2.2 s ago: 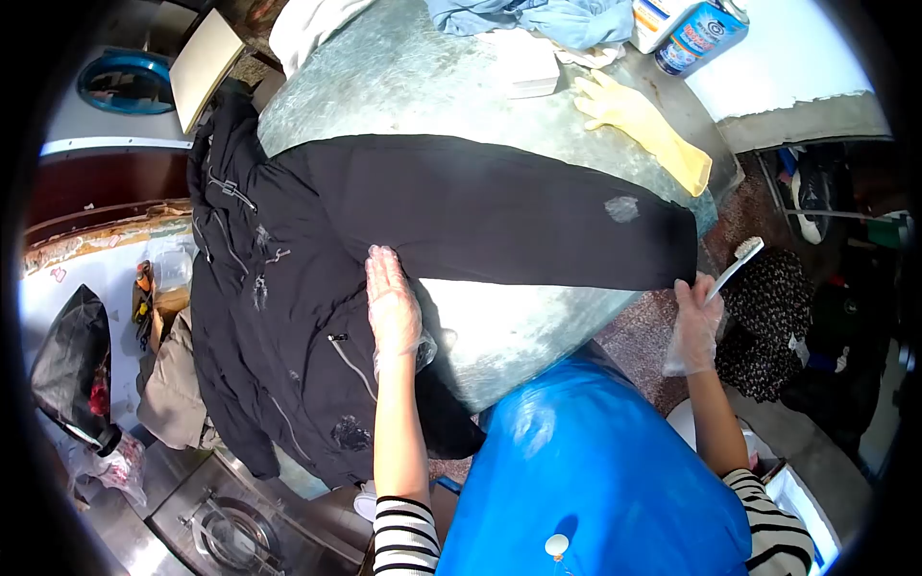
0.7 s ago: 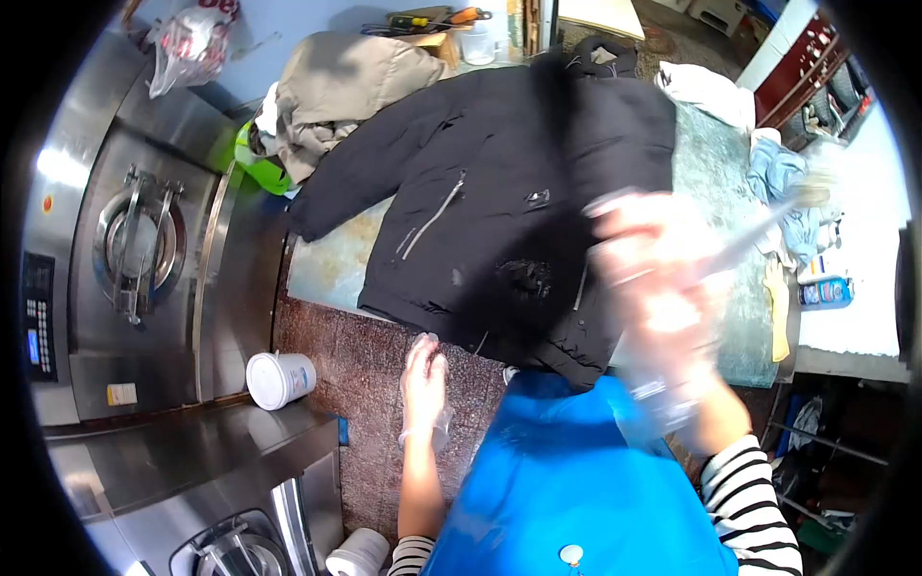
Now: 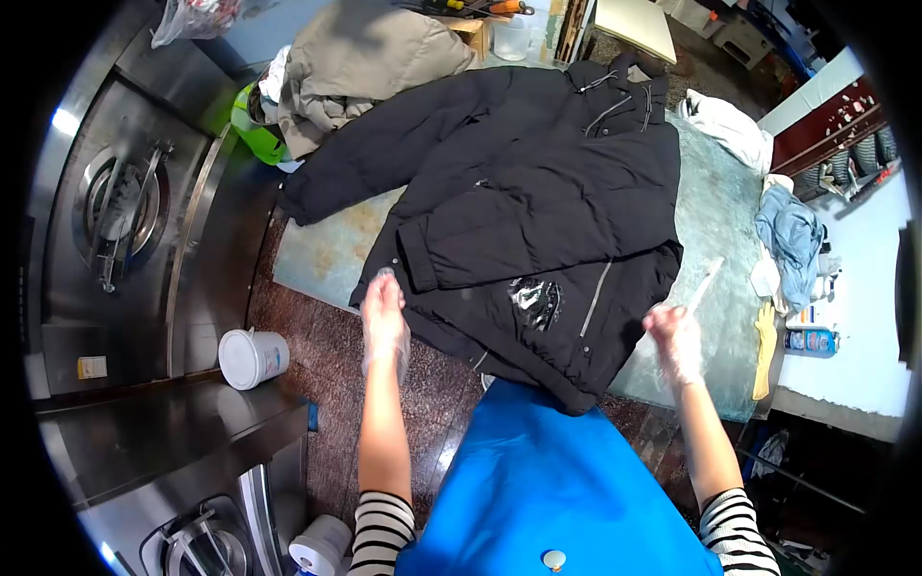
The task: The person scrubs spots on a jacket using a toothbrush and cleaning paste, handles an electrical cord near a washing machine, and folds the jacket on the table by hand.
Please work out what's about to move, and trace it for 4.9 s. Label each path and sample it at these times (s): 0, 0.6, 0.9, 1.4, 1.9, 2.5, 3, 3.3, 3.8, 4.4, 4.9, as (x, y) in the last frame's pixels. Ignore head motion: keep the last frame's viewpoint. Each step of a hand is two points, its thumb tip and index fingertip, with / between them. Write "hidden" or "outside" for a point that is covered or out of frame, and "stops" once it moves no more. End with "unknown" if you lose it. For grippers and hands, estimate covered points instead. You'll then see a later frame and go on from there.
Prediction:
black hooded jacket: (526, 216) (533, 209) (528, 211) (522, 213) (517, 214) (527, 219) (536, 225) (545, 228) (553, 230) (584, 213) (595, 213)
white toothbrush: (700, 291) (622, 157) (625, 162) (625, 161) (647, 175) (545, 292) (521, 334) (547, 315) (658, 280) (777, 303) (777, 283)
left hand: (391, 277)/(395, 274) (405, 259)/(411, 264) (406, 288)/(411, 286) (404, 283)/(417, 278) (450, 291)/(461, 276) (454, 316)/(458, 321) (466, 325)/(476, 329) (480, 326)/(505, 318) (470, 303)/(497, 288) (473, 345)/(476, 336) (486, 344)/(493, 335)
right hand: (661, 308)/(666, 319) (618, 176)/(623, 156) (621, 182)/(621, 164) (624, 187)/(619, 167) (637, 202)/(635, 194) (569, 330)/(557, 297) (562, 365)/(539, 334) (573, 347)/(560, 319) (669, 310)/(668, 290) (777, 308)/(777, 305) (778, 288)/(777, 288)

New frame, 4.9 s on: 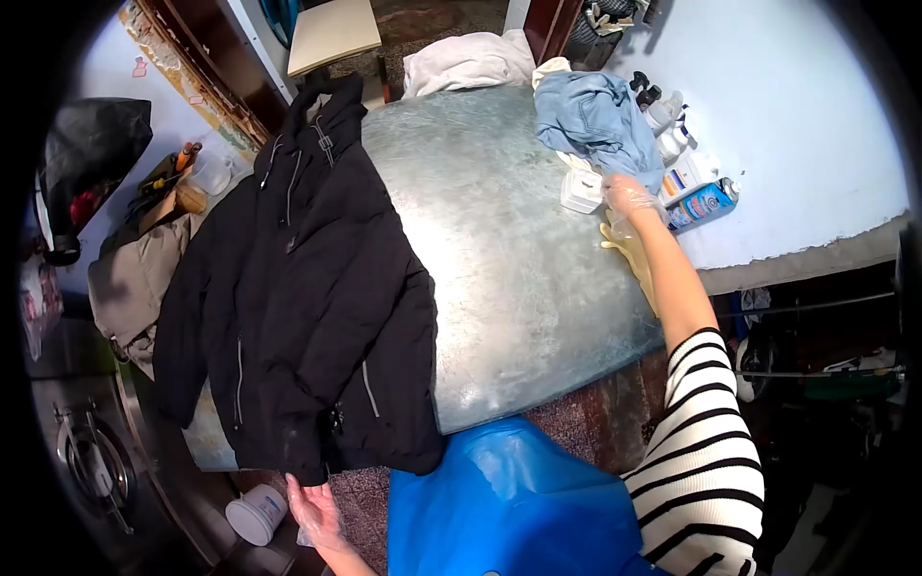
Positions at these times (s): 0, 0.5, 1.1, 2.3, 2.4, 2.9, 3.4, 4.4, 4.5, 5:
black hooded jacket: (317, 302) (291, 339) (248, 394) (243, 384) (244, 382) (278, 345) (284, 351) (256, 382) (247, 390) (233, 413)
white toothbrush: (601, 184) (610, 202) (302, 472) (295, 465) (294, 437) (320, 398) (410, 296) (352, 307) (326, 354) (292, 481)
left hand: (285, 477)/(295, 462) (277, 467)/(288, 449) (261, 479)/(272, 464) (259, 472)/(273, 451) (258, 470)/(273, 451) (264, 471)/(274, 456) (298, 476)/(298, 466) (247, 482)/(254, 469) (243, 483)/(249, 461) (258, 500)/(249, 469)
right hand: (604, 190)/(606, 189) (619, 200)/(617, 192) (344, 473)/(315, 469) (334, 473)/(311, 465) (333, 446)/(309, 437) (350, 412)/(340, 394) (414, 319)/(420, 319) (365, 336)/(370, 336) (345, 383)/(339, 359) (337, 490)/(302, 484)

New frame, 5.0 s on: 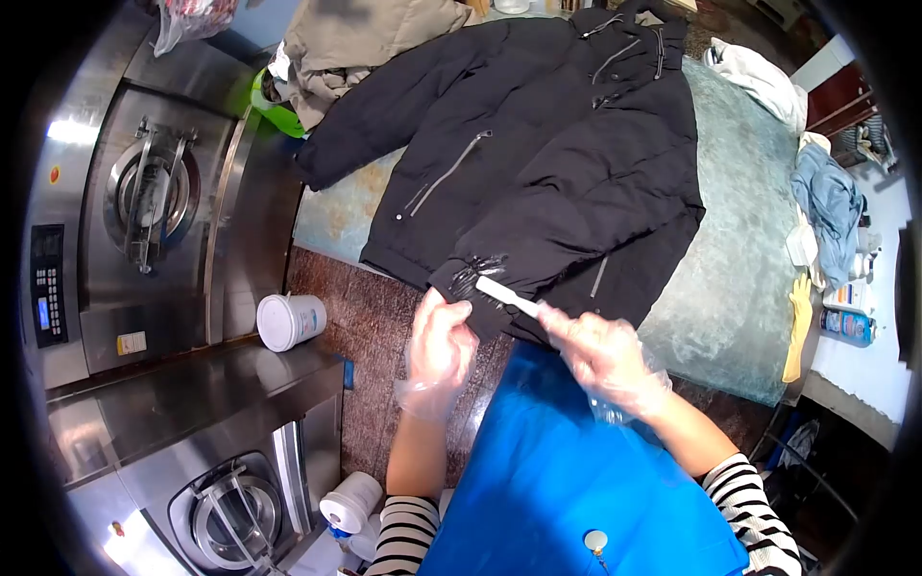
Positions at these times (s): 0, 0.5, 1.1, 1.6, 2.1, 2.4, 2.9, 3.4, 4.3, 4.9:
white toothbrush: (519, 302) (564, 288) (702, 75) (657, 81) (657, 77) (653, 77) (678, 84) (637, 138) (811, 255) (823, 279)
left hand: (464, 301)/(474, 257) (477, 347)/(484, 339) (419, 262)/(441, 265) (424, 273)/(432, 281) (423, 289)/(435, 293) (421, 285)/(438, 291) (482, 249)/(461, 229) unknown
right hand: (567, 342)/(544, 312) (595, 318)/(586, 290) (695, 88)/(688, 82) (656, 96)/(649, 91) (653, 95)/(650, 92) (648, 91)/(656, 101) (677, 114)/(665, 106) (635, 164)/(634, 147) (811, 259)/(808, 260) (832, 288)/(832, 286)

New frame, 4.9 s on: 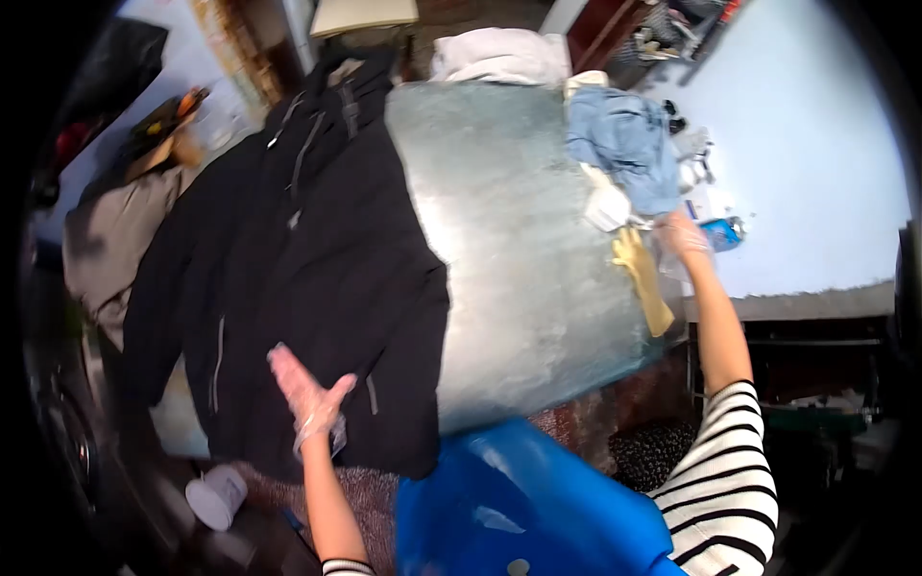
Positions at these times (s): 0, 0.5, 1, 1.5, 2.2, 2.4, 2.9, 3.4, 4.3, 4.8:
white toothbrush: (644, 225) (394, 359) (344, 357) (361, 364) (346, 367) (349, 373) (613, 240) hidden hidden hidden
right hand: (660, 227)/(660, 224) (422, 380)/(409, 365) (375, 377)/(356, 362) (391, 381)/(376, 368) (376, 380)/(362, 367) (383, 388)/(367, 374) (616, 249)/(620, 243) (599, 237)/(603, 221) outside outside

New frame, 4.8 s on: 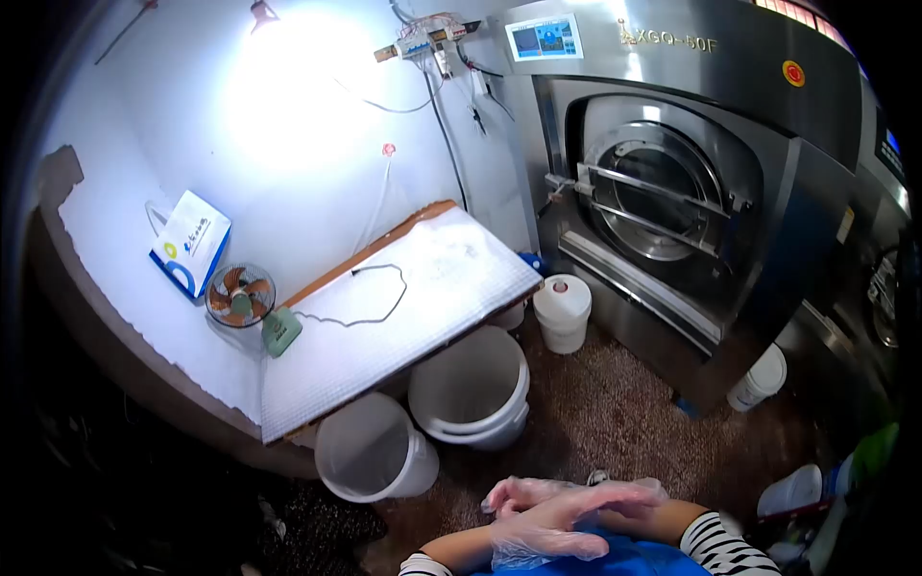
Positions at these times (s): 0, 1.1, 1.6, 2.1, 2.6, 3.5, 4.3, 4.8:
black power cord: (383, 318) (383, 318) (383, 318) (430, 264) (444, 224) (448, 210) (408, 272) hidden
left hand: (605, 548)/(647, 492) (494, 228)/(498, 227) (438, 259)/(417, 268) (441, 253)/(435, 259) (465, 228)/(463, 230) (483, 243)/(464, 241) (622, 430)/(619, 481) (672, 555)/(673, 562)
right hand: (505, 490)/(491, 511) (572, 210)/(573, 215) (538, 161)/(539, 163) (483, 118)/(483, 122) (475, 219)/(487, 231) (457, 206)/(449, 205) (478, 398)/(470, 406) (432, 521)/(433, 521)

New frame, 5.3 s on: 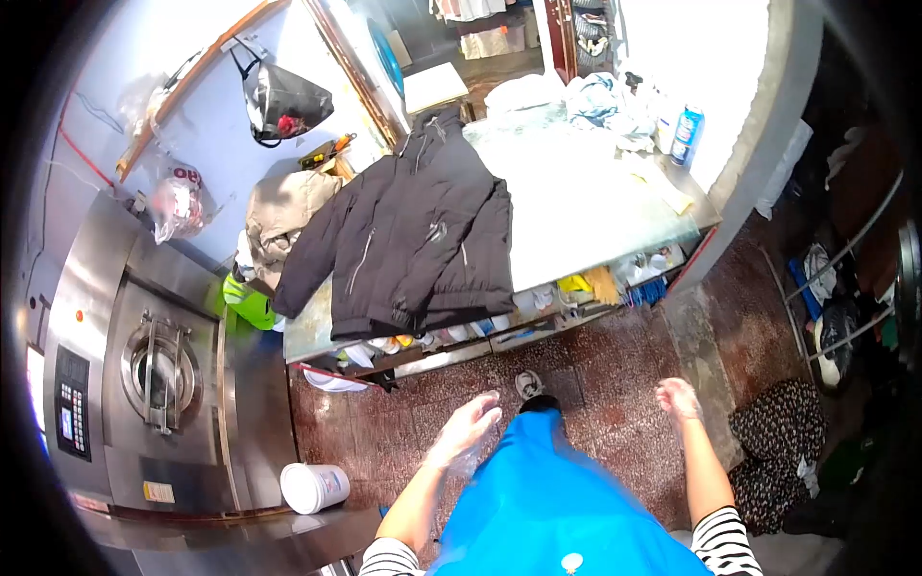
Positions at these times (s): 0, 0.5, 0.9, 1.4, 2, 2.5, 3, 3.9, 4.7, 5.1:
black hooded jacket: (415, 238) (421, 226) (430, 211) (477, 239) (472, 238) (462, 192) (491, 241) (481, 227) (476, 239) (472, 234)
left hand: (502, 412)/(498, 397) (422, 186)/(399, 183) (519, 172)/(519, 170) (611, 230)/(611, 223) (479, 187)/(465, 165) (382, 110)/(386, 126) (394, 189)/(393, 208) (371, 161)/(376, 171) (365, 201)/(369, 211) (366, 205)/(373, 214)
right hand: (664, 382)/(661, 381) (657, 362)/(657, 365) (602, 189)/(602, 193) (559, 161)/(556, 163) (502, 180)/(489, 152) (537, 156)/(554, 162) (599, 184)/(609, 188) (631, 191)/(628, 194) (612, 163)/(622, 162) (489, 183)/(482, 175)

